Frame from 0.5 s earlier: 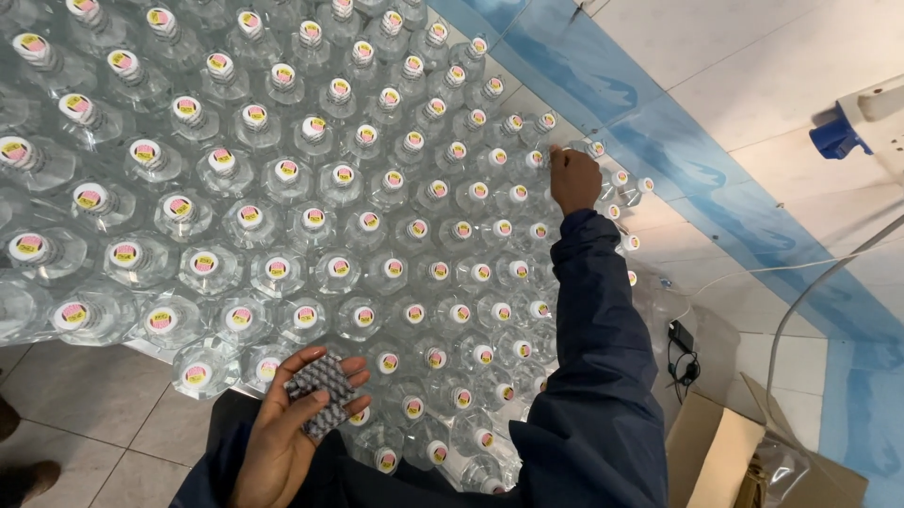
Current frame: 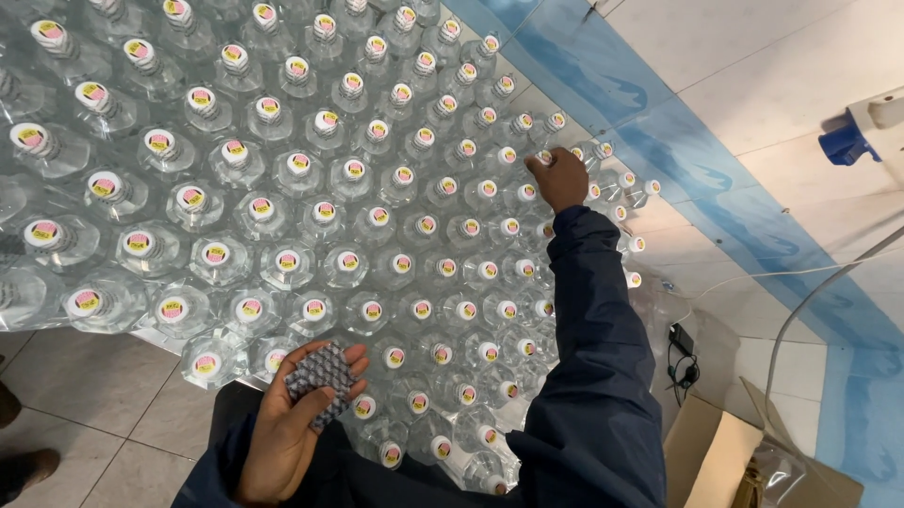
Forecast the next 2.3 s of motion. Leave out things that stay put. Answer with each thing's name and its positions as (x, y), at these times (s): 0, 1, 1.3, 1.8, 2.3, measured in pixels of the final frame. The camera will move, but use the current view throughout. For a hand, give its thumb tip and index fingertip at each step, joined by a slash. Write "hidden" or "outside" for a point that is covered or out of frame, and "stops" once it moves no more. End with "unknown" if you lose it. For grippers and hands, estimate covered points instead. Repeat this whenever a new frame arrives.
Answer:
grey patterned sticker sheets: (321, 381) (349, 370) (339, 376) (324, 385) (321, 384)
left hand: (329, 380)/(327, 346) (375, 361)/(368, 344) (358, 370)/(359, 340) (332, 380)/(333, 346) (331, 380)/(335, 347)
right hand: (528, 156)/(547, 172) (372, 350)/(372, 339) (470, 238)/(461, 240) (555, 171)/(557, 206) (540, 176)/(554, 211)

